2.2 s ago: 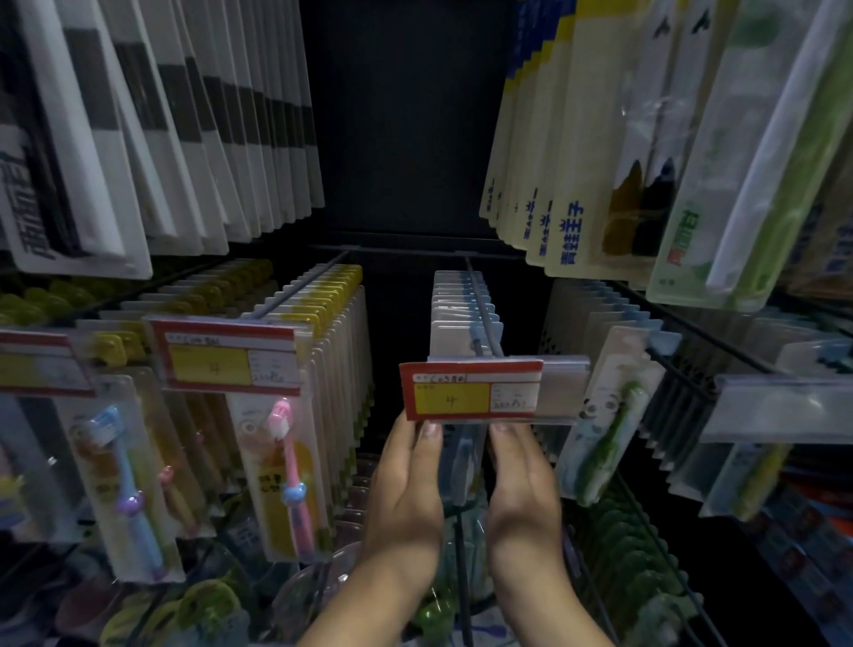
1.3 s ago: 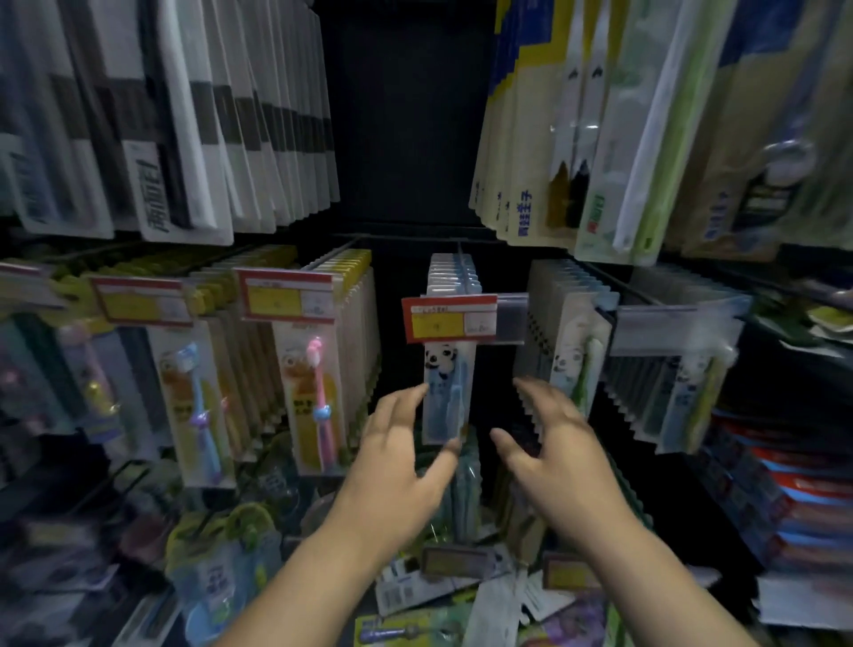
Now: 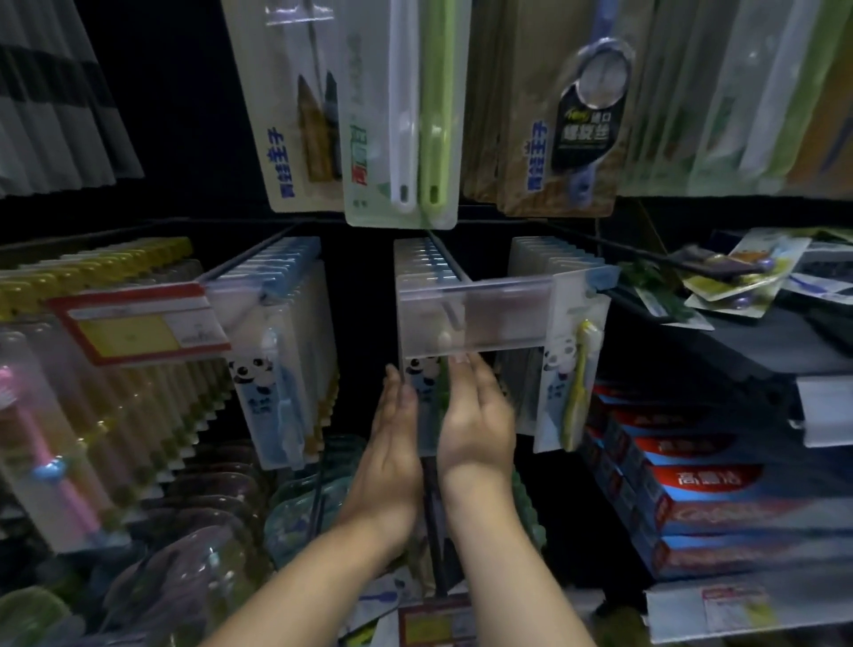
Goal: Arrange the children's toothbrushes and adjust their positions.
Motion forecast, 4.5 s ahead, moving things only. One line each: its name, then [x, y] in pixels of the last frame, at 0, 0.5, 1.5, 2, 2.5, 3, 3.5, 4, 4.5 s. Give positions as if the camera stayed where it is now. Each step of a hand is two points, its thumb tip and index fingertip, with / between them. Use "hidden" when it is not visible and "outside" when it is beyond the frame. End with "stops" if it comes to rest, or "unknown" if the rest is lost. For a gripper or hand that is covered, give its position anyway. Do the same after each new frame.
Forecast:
panda pack with yellow toothbrush: [570, 367] [580, 339] [583, 347] [583, 359] [577, 371] [577, 371] hidden hidden hidden
left hand: [403, 388]/[389, 356] [465, 458]/[463, 443] [585, 332]/[540, 308] [562, 348]/[517, 326] [529, 476]/[489, 386] [159, 604]/[171, 438] outside outside outside
right hand: [458, 352]/[467, 337] [555, 368]/[549, 374] [630, 342]/[608, 331] [619, 351]/[616, 339] [580, 430]/[602, 378] [122, 546]/[188, 399] outside outside outside

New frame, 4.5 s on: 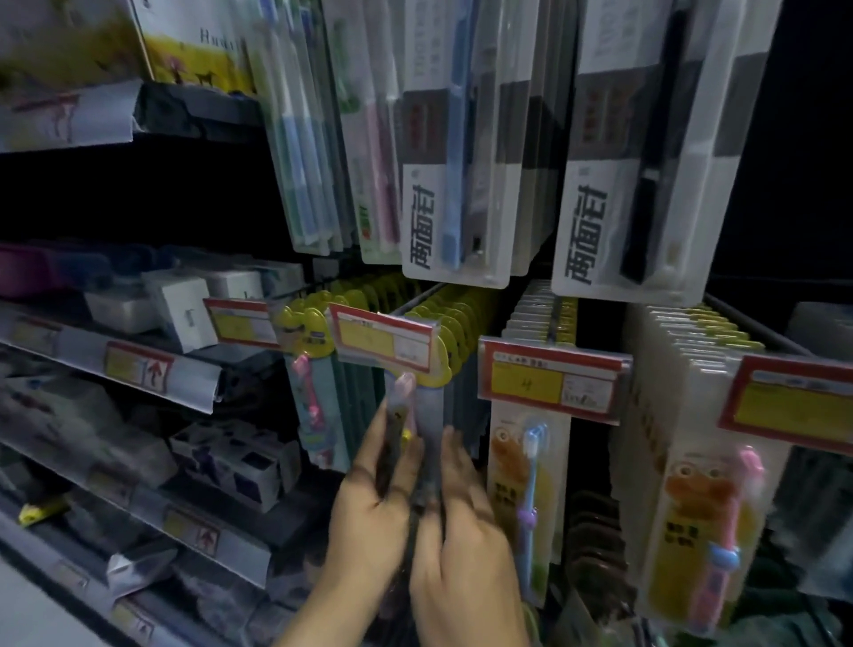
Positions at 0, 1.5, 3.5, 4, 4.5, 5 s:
cartoon pack with blue children's toothbrush: [524, 494] [524, 494] hidden [490, 465] [481, 462] [490, 445]
left hand: [414, 438]/[389, 395] [472, 600]/[432, 386] unknown
right hand: [418, 500]/[434, 431] outside/[536, 453] unknown

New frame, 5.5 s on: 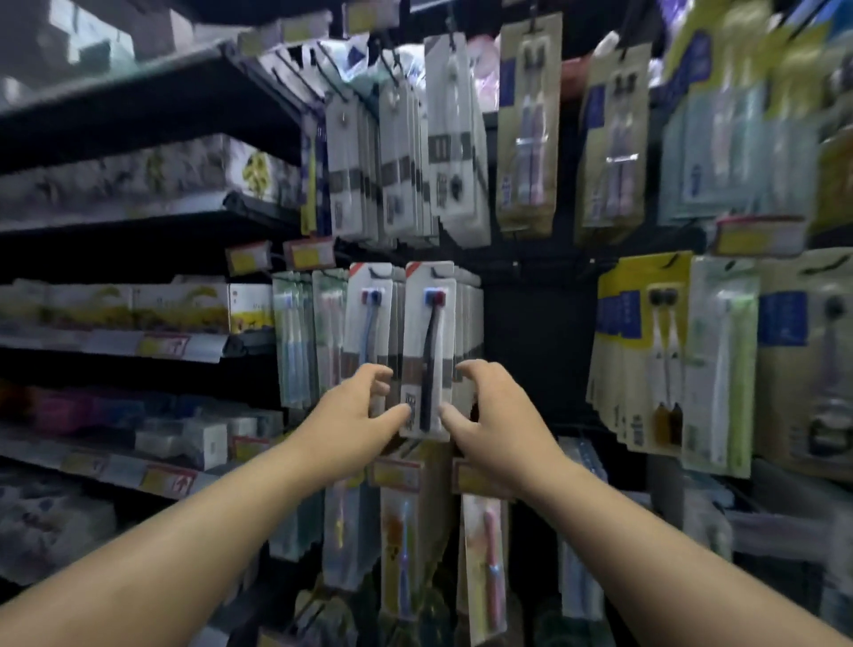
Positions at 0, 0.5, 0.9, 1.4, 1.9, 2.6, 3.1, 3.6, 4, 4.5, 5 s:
white pack with blue toothbrush: [371, 334] [371, 334] [371, 334] [371, 334] [371, 334] [371, 334] [371, 334] [371, 334] [366, 344] [378, 350] [367, 348]
white pack with black toothbrush: [429, 352] [434, 344] [439, 340] [433, 347] [436, 350] [438, 353] [437, 348] [428, 334] stops
left hand: [412, 402]/[396, 367] [444, 367]/[409, 292] [454, 358]/[407, 291] [443, 359]/[399, 311] [455, 331]/[425, 306] [458, 334]/[437, 323] [453, 347]/[435, 334] [368, 351]/[352, 343] [364, 325]/[342, 318] [374, 316]/[360, 331] [373, 361]/[350, 348]
right hand: [438, 400]/[451, 363] [435, 329]/[460, 279] [447, 331]/[461, 282] [434, 333]/[474, 308] [451, 306]/[467, 303] [460, 317]/[463, 313] [460, 330]/[480, 305] [396, 338]/[406, 310] [372, 324]/[382, 322] [381, 318]/[409, 318] [379, 331]/[394, 324]

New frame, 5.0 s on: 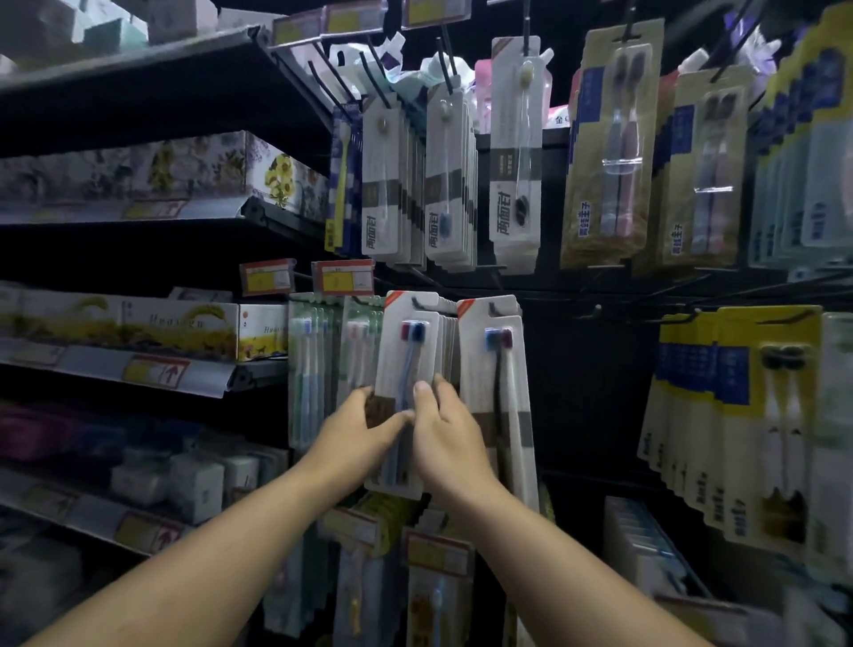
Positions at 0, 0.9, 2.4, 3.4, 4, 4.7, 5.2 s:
white pack with blue toothbrush: [403, 394] [397, 560] [397, 399] [404, 380] [390, 382] [385, 378] [386, 385]
left hand: [411, 410]/[379, 389] [374, 413]/[376, 395] [428, 410]/[371, 332] [424, 414]/[367, 347] [425, 416]/[382, 366] [420, 410]/[371, 363] [424, 414]/[379, 364]
right hand: [425, 379]/[437, 366] [405, 426]/[408, 408] [402, 351]/[407, 342] [442, 376]/[425, 401] [441, 378]/[420, 405] [426, 432]/[444, 381] [444, 431]/[434, 395]

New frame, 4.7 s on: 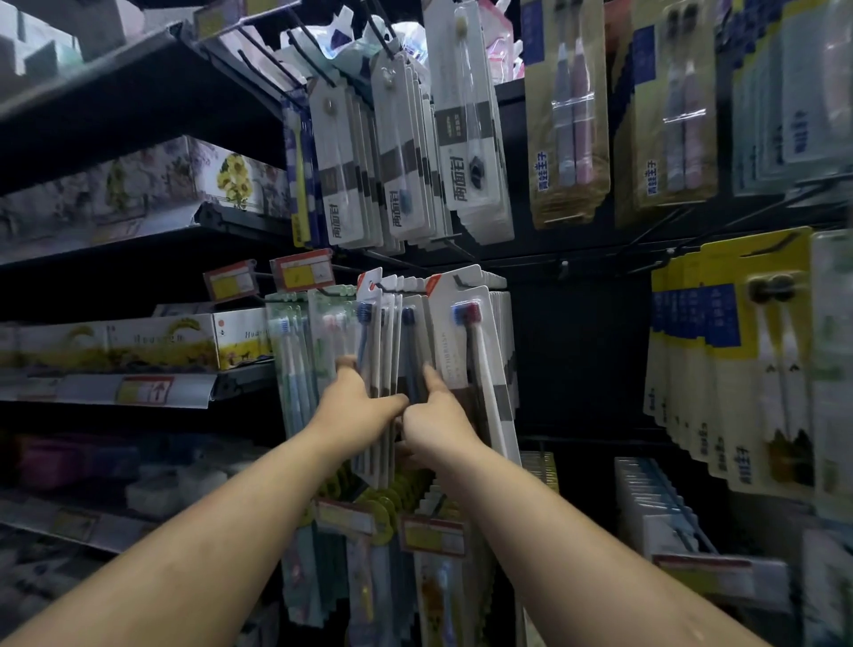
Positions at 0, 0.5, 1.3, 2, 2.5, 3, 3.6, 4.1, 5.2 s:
white pack with blue toothbrush: [367, 367] [368, 374] [370, 374] [364, 374] [369, 375] [375, 358] [382, 365] [385, 371] [391, 377]
left hand: [403, 394]/[351, 354] [406, 398]/[358, 354] [411, 391]/[352, 366] [406, 390]/[348, 362] [420, 386]/[350, 362] [384, 373]/[345, 359] [378, 391]/[332, 346] [378, 379]/[338, 349] [359, 344]/[373, 359]
right hand: [410, 416]/[427, 362] [430, 412]/[416, 378] [414, 405]/[433, 369] [429, 411]/[402, 374] [422, 402]/[407, 383] [401, 364]/[397, 374] [395, 366]/[403, 366] [388, 379]/[417, 363] [384, 352]/[410, 360]

